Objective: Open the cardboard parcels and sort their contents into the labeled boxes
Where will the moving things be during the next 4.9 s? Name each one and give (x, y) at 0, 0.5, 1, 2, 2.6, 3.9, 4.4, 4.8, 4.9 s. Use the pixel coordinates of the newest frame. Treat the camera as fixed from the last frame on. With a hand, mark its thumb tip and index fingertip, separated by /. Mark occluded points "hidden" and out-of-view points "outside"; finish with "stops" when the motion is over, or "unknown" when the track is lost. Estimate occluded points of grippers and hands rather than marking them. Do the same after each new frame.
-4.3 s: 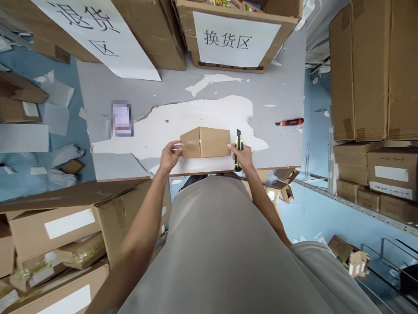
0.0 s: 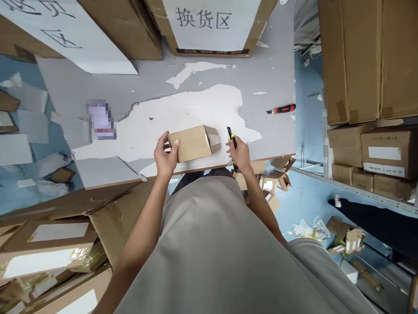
small brown cardboard parcel: (193, 143) (192, 146) (202, 150) (200, 148) (201, 147) (197, 146) (191, 148) (201, 145) (202, 146)
yellow and black utility knife: (233, 145) (233, 143) (233, 141) (191, 153) (190, 150) (240, 139) (225, 149) (225, 140) (224, 140)
left hand: (178, 140)/(169, 132) (160, 146)/(161, 143) (175, 149)/(174, 140) (184, 156)/(183, 142) (184, 155)/(183, 142) (180, 153)/(175, 142) (167, 157)/(161, 146) (192, 154)/(188, 147) (186, 148)/(185, 144)

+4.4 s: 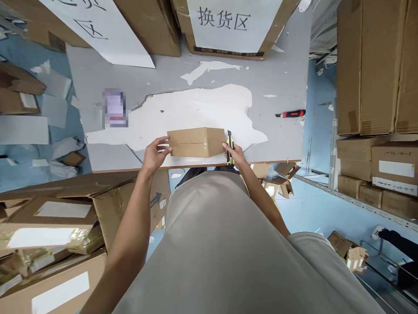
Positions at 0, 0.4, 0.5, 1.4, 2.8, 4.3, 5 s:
small brown cardboard parcel: (197, 142) (207, 141) (207, 141) (208, 141) (205, 141) (198, 144) (195, 145)
yellow and black utility knife: (230, 147) (227, 139) (226, 139) (184, 157) (229, 145) (254, 137) (250, 139)
left hand: (173, 149)/(168, 138) (197, 149)/(194, 142) (192, 142)/(191, 138) (192, 138)/(192, 133) (194, 141)/(189, 130) (182, 141)/(177, 133) (168, 140)/(166, 142)
right hand: (220, 141)/(224, 145) (221, 137)/(228, 144) (222, 138)/(227, 146) (195, 160)/(196, 151) (229, 148)/(226, 143) (251, 142)/(256, 135) unknown

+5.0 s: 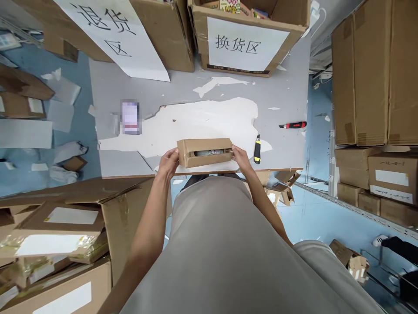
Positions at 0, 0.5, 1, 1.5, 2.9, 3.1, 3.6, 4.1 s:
small brown cardboard parcel: (205, 153) (213, 148) (213, 145) (213, 145) (214, 147) stops
crumpled white paper wad: hidden hidden (223, 144) (223, 144) (220, 147) (216, 147) (201, 131) (201, 131)
left hand: (181, 148)/(178, 150) (190, 145)/(191, 148) (202, 159)/(198, 158) (201, 155)/(196, 146) (218, 155)/(222, 146) (213, 153)/(217, 139) (178, 136)/(169, 116) (201, 161)/(199, 150)

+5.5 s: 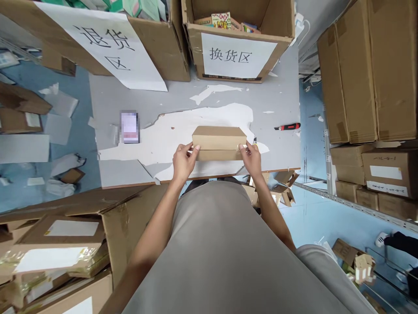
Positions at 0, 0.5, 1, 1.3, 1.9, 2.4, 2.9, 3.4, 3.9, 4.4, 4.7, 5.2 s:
small brown cardboard parcel: (219, 143) (228, 139) (231, 91) (224, 86) (220, 101) (219, 105) stops
green and pink product box: hidden hidden hidden (218, 129) (218, 129) (218, 134) (219, 161) (218, 167) stops
crumpled white paper wad: (200, 137) (200, 137) (200, 137) (200, 137) (200, 137) (200, 137) (200, 137) (201, 146) (207, 143) (223, 98) hidden hidden
left hand: (198, 146)/(196, 143) (203, 137)/(200, 133) (204, 128)/(197, 113) (201, 119)/(194, 106) (201, 126)/(201, 123) (205, 137)/(204, 133) (208, 160)/(205, 159) (200, 154)/(196, 143) (206, 150)/(208, 142) (211, 104)/(216, 87) (206, 142)/(210, 136) (207, 148)/(210, 142)
right hand: (240, 145)/(240, 141) (255, 140)/(251, 144) (252, 130)/(254, 123) (237, 120)/(244, 114) (232, 124)/(231, 126) (232, 131)/(232, 131) (235, 161)/(232, 156) (229, 155)/(229, 144) (227, 148)/(223, 148) (230, 99)/(225, 91) (222, 153)/(224, 145) (227, 148)/(224, 148)

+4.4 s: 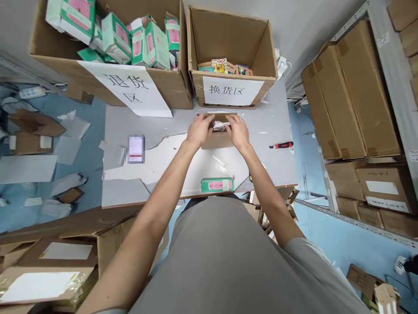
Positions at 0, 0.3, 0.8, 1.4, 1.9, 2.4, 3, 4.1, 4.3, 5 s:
green and pink product box: (217, 185) (217, 185) (217, 185) (217, 185) (217, 185) (217, 182) (216, 163) (218, 158) (217, 160) (215, 155)
white paper strip: (219, 162) (216, 160) (215, 163) (216, 118) (222, 130) (222, 130) hidden hidden hidden hidden
left hand: (210, 129)/(215, 116) (206, 162)/(210, 156) (207, 167)/(209, 161) (207, 138)/(211, 130) (201, 174)/(198, 171) unknown
right hand: (227, 124)/(223, 118) (221, 171)/(223, 164) (226, 166)/(223, 166) (227, 121)/(223, 122) (233, 166)/(233, 165) (228, 175)/(227, 175) (228, 140)/(231, 145) (221, 140)/(225, 131) (219, 142)/(223, 132) (215, 139)/(222, 134)

